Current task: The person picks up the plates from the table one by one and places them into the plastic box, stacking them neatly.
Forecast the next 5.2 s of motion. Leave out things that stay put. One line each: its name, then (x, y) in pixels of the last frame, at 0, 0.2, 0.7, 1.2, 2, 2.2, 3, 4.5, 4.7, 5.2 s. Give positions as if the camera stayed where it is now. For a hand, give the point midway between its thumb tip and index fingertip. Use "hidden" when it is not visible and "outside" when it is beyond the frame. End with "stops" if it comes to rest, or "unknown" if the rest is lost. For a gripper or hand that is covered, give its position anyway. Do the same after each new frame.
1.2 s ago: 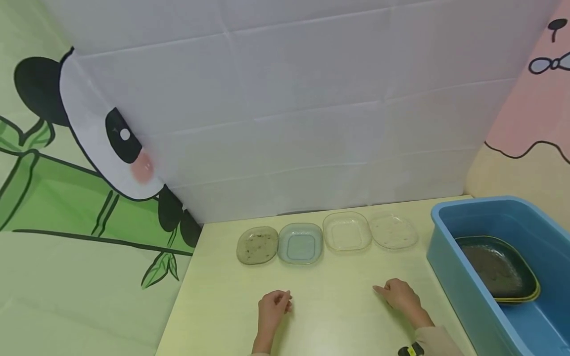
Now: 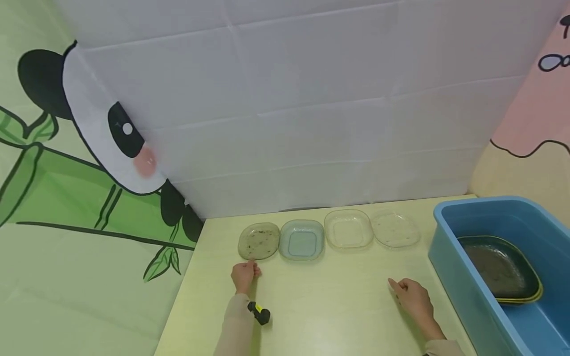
smoky gray speckled translucent plate: (258, 241) (258, 241) (258, 241) (252, 241) (275, 242) (291, 252) (330, 264) (364, 270) (367, 263) (367, 227)
left hand: (248, 262) (247, 259) (246, 260) (238, 258) (252, 258) (264, 264) (296, 270) (304, 283) (299, 288) (294, 292)
right hand: (384, 286) (386, 286) (389, 290) (389, 293) (388, 295) (387, 294) (378, 288) (385, 279) (390, 273) (393, 240)

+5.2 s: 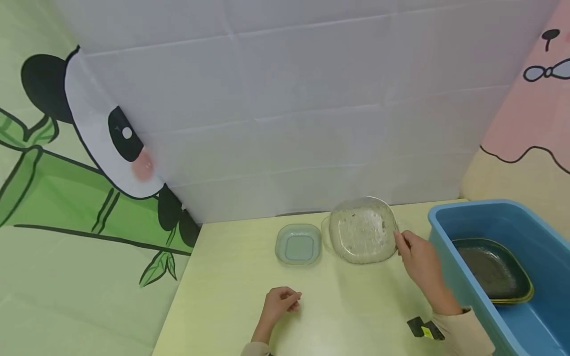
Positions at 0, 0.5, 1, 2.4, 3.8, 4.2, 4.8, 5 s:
smoky gray speckled translucent plate: (363, 229) (388, 186) (425, 171) hidden hidden hidden (488, 267) (488, 267)
left hand: (292, 295) (289, 298) (286, 298) (280, 302) (278, 302) (281, 300) stops
right hand: (389, 242) (419, 200) (470, 184) unknown

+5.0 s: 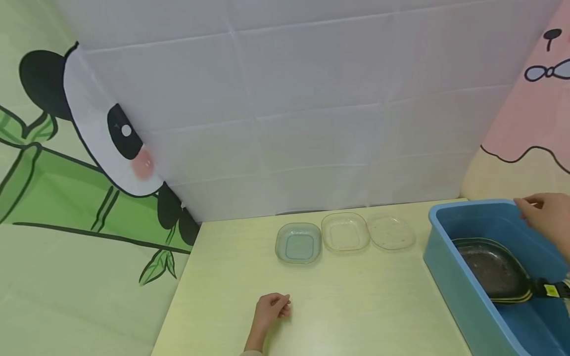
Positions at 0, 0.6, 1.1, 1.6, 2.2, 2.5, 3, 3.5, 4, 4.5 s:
blue-green translucent square plate: (298, 243) (298, 243) (298, 243) (298, 243) (298, 243) (298, 243) (298, 242) (295, 239) (303, 251) (319, 257)
left hand: (282, 297) (287, 299) (291, 300) (291, 300) (283, 264) (282, 261) (281, 261) (274, 259) (272, 263) (283, 265)
right hand: (511, 199) (425, 173) (378, 227) (377, 272) (386, 290) (386, 293) (387, 293) (387, 293) (386, 293) (381, 293)

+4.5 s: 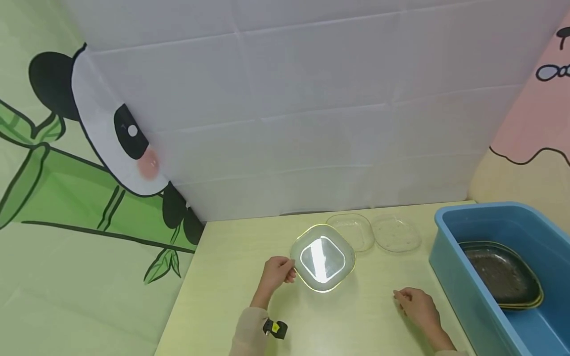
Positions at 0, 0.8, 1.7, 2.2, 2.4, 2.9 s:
blue-green translucent square plate: (322, 258) (349, 282) (351, 280) (363, 261) (373, 241) (384, 201)
left hand: (287, 266) (308, 278) (305, 275) (298, 279) stops
right hand: (386, 296) (374, 294) (372, 295) (385, 278) (394, 261) (409, 223)

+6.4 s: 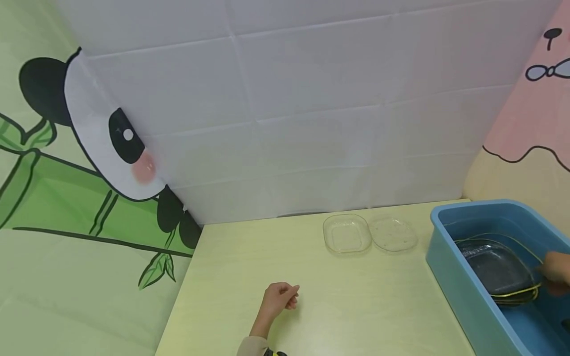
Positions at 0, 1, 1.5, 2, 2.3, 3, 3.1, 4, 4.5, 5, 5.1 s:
left hand: (289, 290) (286, 295) (282, 298) (287, 297) (289, 298) (298, 296) (302, 298) (321, 256) (329, 257) stops

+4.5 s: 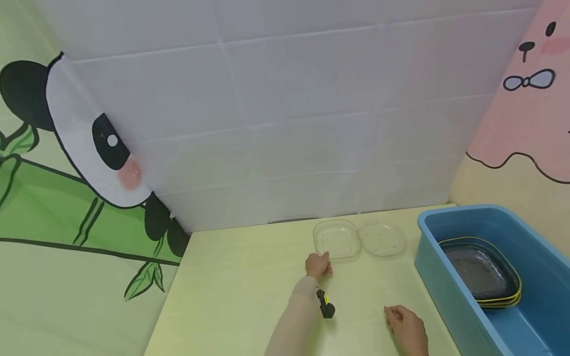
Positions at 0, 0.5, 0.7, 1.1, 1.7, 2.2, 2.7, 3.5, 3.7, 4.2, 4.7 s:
clear square plate with gold rim: (337, 239) (336, 240) (336, 239) (333, 235) (323, 245) (316, 254) (318, 256) (323, 264) (322, 264) (325, 266) (334, 259)
left hand: (321, 258) (320, 259) (319, 259) (314, 255) (302, 268) (296, 281) (298, 283) (302, 292) (303, 293) (306, 295) (297, 294)
right hand: (376, 310) (378, 312) (378, 312) (379, 311) (372, 311) (360, 306) (340, 281) (340, 280) (341, 280) (343, 280) (351, 274)

